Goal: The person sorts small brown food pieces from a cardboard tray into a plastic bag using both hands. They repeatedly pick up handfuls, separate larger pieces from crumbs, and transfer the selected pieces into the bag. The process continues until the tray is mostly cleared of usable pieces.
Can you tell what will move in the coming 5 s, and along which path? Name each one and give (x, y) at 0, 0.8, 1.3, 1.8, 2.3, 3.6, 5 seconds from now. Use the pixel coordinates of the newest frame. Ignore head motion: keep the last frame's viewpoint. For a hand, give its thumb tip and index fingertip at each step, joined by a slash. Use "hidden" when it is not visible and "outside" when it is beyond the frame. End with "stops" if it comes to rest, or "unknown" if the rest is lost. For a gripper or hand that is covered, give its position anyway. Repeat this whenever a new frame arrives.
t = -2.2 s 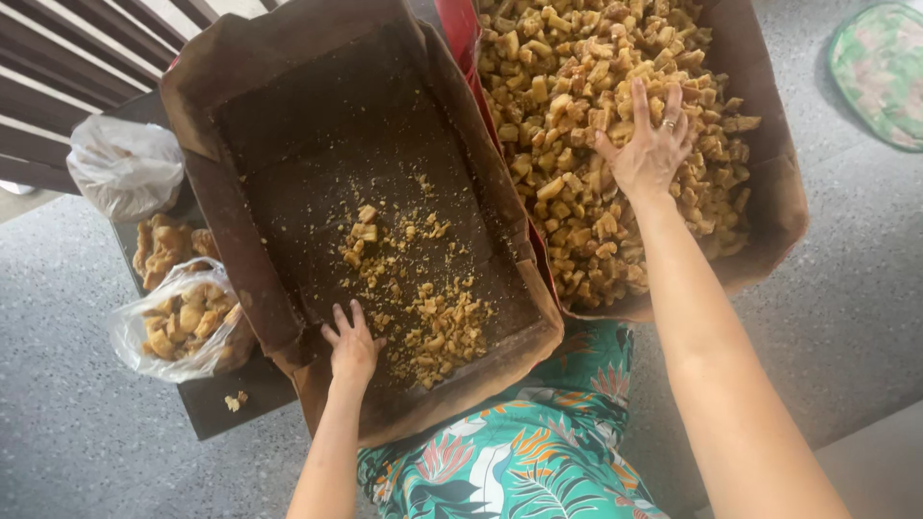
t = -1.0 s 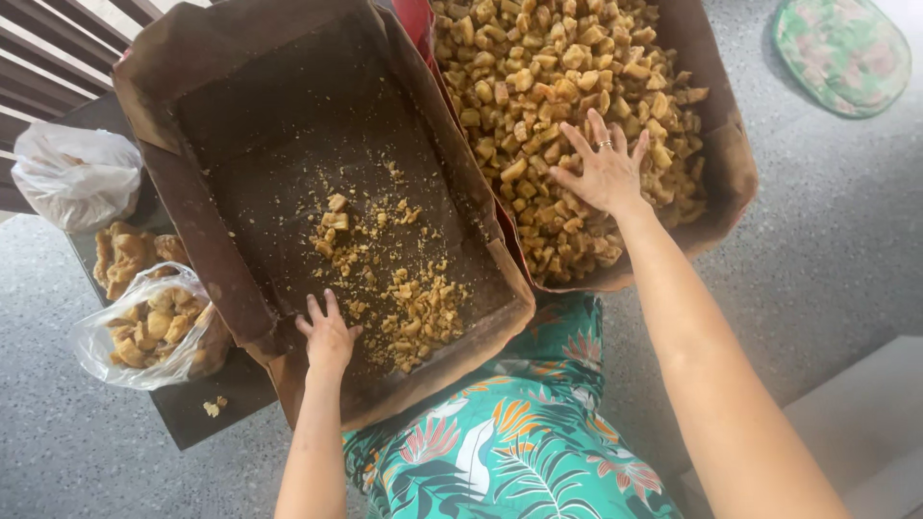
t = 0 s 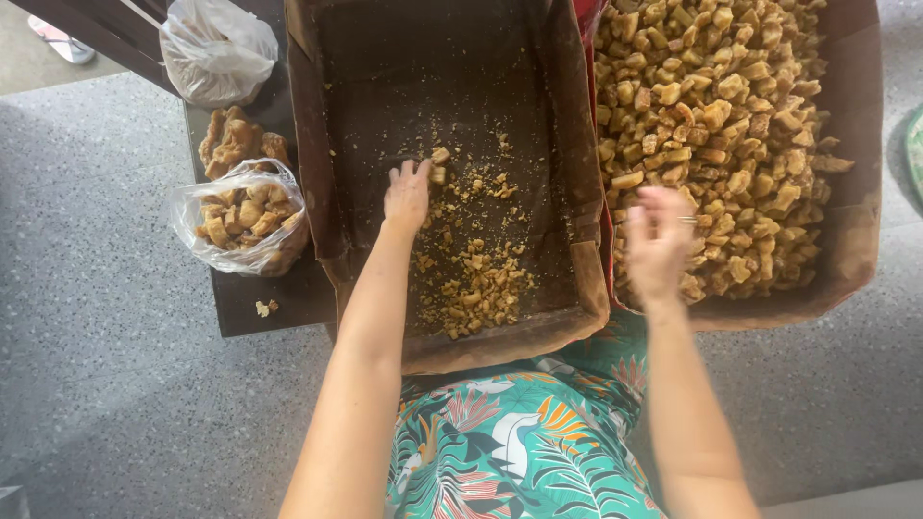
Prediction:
oblong golden fried piece: (436, 174) (430, 184) (474, 223) (478, 244) (478, 250) (477, 241) (506, 254)
small golden fried chunk: (440, 154) (440, 154) (440, 154) (440, 154) (440, 154) (440, 154) (501, 271)
left hand: (426, 187)/(427, 161) (423, 193)/(423, 178) (461, 226)/(458, 219) (467, 257)/(471, 239) (468, 261)/(471, 253) (454, 240)/(454, 235) (418, 285)/(405, 245)
right hand: (634, 210)/(641, 195) (484, 254)/(475, 249) (500, 237)/(482, 236) (494, 244)/(478, 244) (490, 251)/(478, 249) (493, 244)/(478, 241) (525, 234)/(498, 232)

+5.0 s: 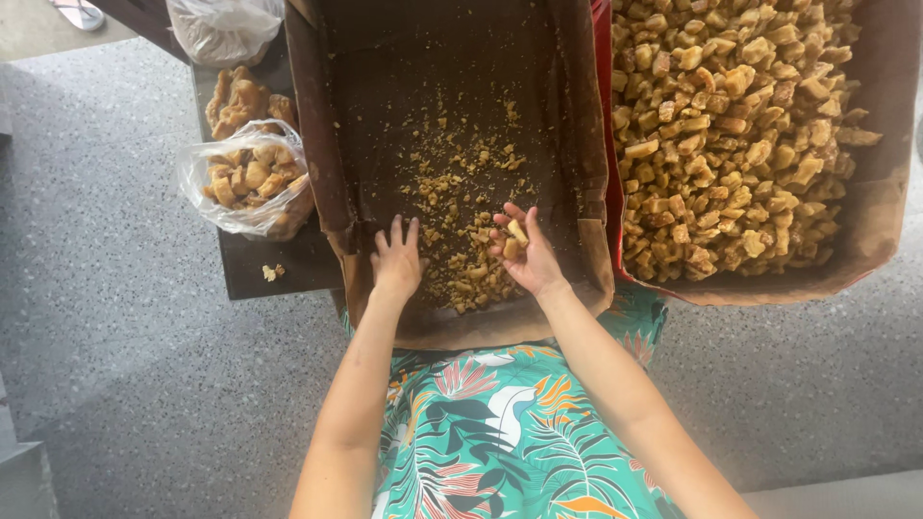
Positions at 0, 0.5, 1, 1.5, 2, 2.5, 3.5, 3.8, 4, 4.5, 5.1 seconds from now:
oblong golden fried piece: (516, 231) (505, 230) (668, 168) hidden hidden hidden hidden hidden hidden hidden hidden
pile of brown food crumbs: (470, 270) (470, 270) (470, 270) (493, 245) (479, 237) (479, 243) (473, 234) (477, 235) (471, 239) (476, 223) (477, 200)
left hand: (426, 260)/(413, 219) (425, 255)/(416, 211) (425, 251)/(417, 209) (477, 273)/(508, 261) (417, 217)/(421, 197) (449, 230)/(450, 204) (439, 256)/(429, 248) (439, 242)/(434, 233) (407, 190)/(385, 170) (411, 144)/(392, 121) (432, 116)/(429, 100)
right hand: (537, 211)/(508, 208) (540, 209)/(493, 211) (691, 155)/(694, 138) (665, 183)/(716, 155) (677, 162)/(723, 142) (522, 235)/(522, 214) (520, 244)/(529, 236) (514, 235)/(515, 227) (540, 159)/(559, 135) (531, 133)/(548, 106) (529, 101)/(519, 92)

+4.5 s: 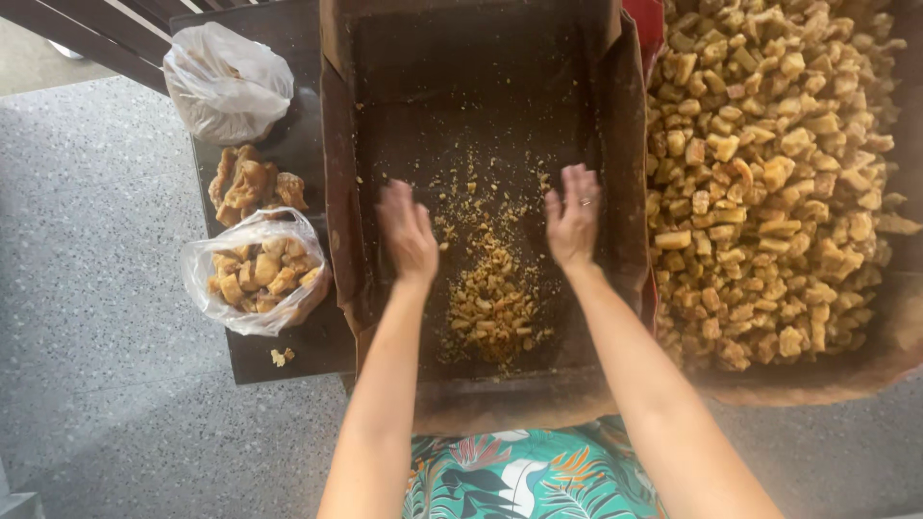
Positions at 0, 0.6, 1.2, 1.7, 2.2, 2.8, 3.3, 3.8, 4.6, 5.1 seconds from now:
white plastic bag of crumbs: (228, 84) (228, 84) (228, 84) (227, 91) (206, 50) (410, 117) (462, 181) (465, 175) stops
pile of brown food crumbs: (490, 293) (492, 274) (485, 307) (488, 302) (488, 302) (488, 302) (488, 302) (488, 302) (487, 312) (484, 327)
left hand: (423, 207)/(403, 182) (446, 178)/(444, 159) (399, 187)/(400, 180) (209, 102)/(194, 73) (121, 36)/outside (323, 124)/(323, 32) (429, 216)/(435, 193) (406, 223)/(413, 174) (419, 221)/(417, 167) (425, 242)/(410, 170)
right hand: (550, 196)/(570, 167) (551, 169)/(540, 154) (460, 261)/(451, 245) (505, 220)/(509, 196) (467, 153)/(472, 122) (550, 207)/(545, 196) (508, 211)/(506, 179) (547, 185)/(545, 172) (483, 311)/(471, 292) (448, 178)/(459, 154)

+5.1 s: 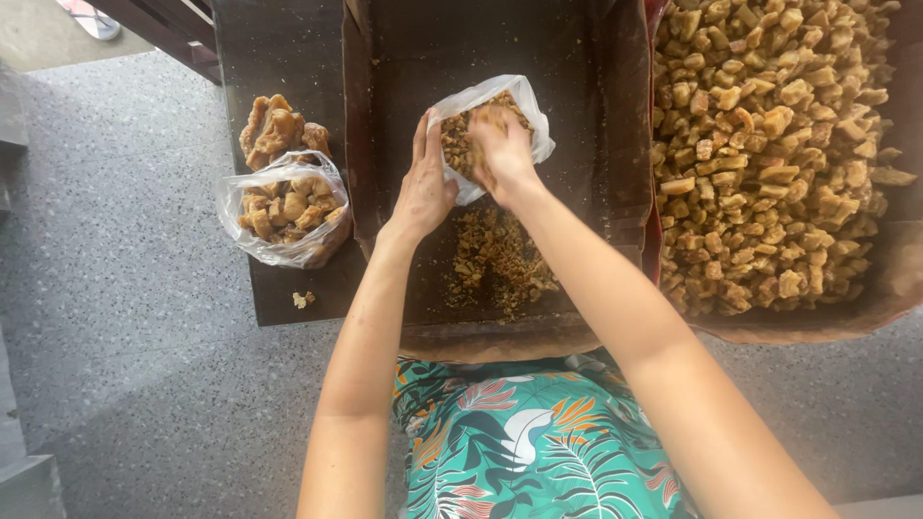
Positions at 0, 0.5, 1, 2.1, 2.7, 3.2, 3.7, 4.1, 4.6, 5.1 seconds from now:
pile of brown food crumbs: (498, 259) (498, 259) (503, 254) (512, 246) (490, 235) (501, 246) (501, 246) (501, 246) (495, 249) (490, 247)
left hand: (446, 186)/(433, 113) (429, 185)/(419, 150) (494, 272)/(477, 254) (474, 257)/(486, 224) (455, 254)/(457, 231) (446, 177)/(435, 118) (436, 172)/(427, 124) (455, 257)/(454, 223) (429, 266)/(420, 223) (446, 285)/(432, 227)
right hand: (468, 125)/(477, 106) (551, 219)/(555, 208) (513, 274)/(534, 252) (517, 289)/(535, 220) (486, 260)/(480, 247) (491, 223)/(484, 205) (491, 95)/(480, 88) (547, 194)/(559, 172) (509, 262)/(502, 228) (474, 262)/(472, 241)

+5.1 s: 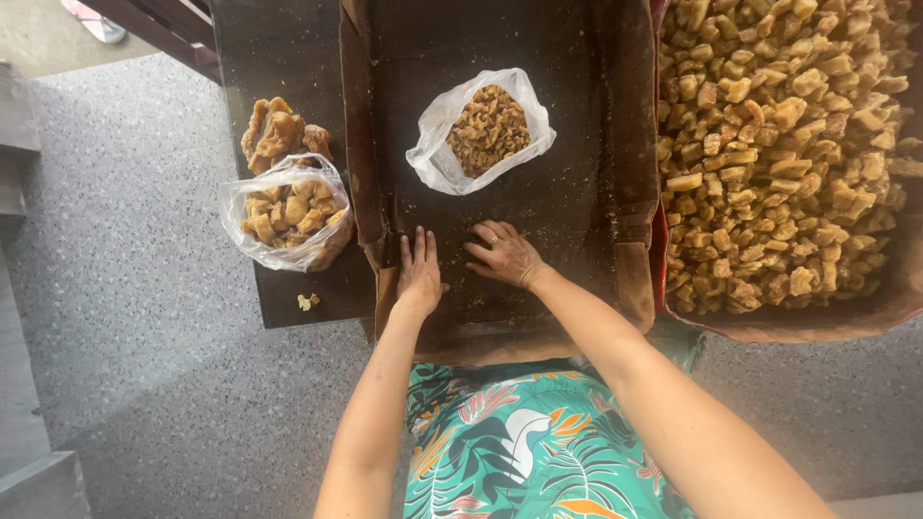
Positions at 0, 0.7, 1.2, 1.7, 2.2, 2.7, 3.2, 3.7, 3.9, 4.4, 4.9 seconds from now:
pile of brown food crumbs: (483, 254) (498, 266) (498, 266) (498, 266) (498, 266) (498, 266) (498, 266) (507, 275) (504, 262) stops
left hand: (444, 288)/(428, 230) (446, 289)/(429, 232) (450, 293)/(432, 236) (451, 290)/(434, 232) (441, 201)/(400, 184) (492, 207)/(484, 181) (437, 262)/(425, 223) (489, 291)/(485, 249) (462, 263)/(462, 221) (487, 303)/(476, 313) (500, 305)/(502, 309)
right hand: (471, 265)/(468, 244) (493, 225)/(505, 238) (471, 102)/(471, 94) (478, 109)/(482, 108) (553, 227)/(580, 198) (577, 230)/(565, 192) (556, 229)/(539, 193) (533, 268)/(509, 247) (565, 251)/(553, 215) (540, 291)/(556, 298) (530, 305)/(540, 310)

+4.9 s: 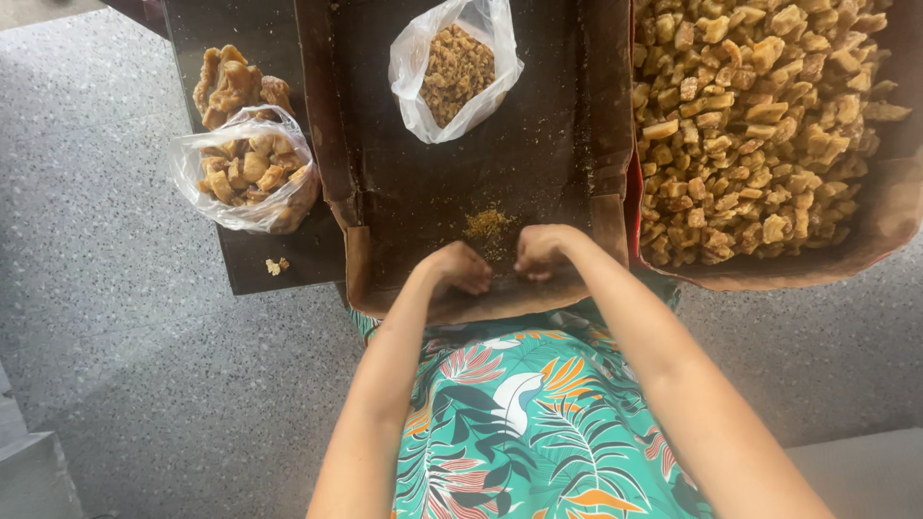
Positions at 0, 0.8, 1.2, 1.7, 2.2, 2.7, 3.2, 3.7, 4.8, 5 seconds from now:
left hand: (485, 268)/(488, 271) (444, 230)/(441, 226) (434, 194)/(432, 186) (461, 228)/(422, 181) (463, 230)/(424, 181) (465, 231)/(426, 183) (466, 232)/(428, 186) (464, 223)/(431, 182) unknown
right hand: (516, 266)/(526, 271) (522, 200)/(522, 192) (485, 234)/(478, 207) (496, 245)/(476, 225) (500, 247)/(486, 234) (489, 143)/(485, 129) (458, 55)/(457, 53) (509, 157)/(490, 148) (505, 251)/(486, 237) (501, 254)/(494, 248)

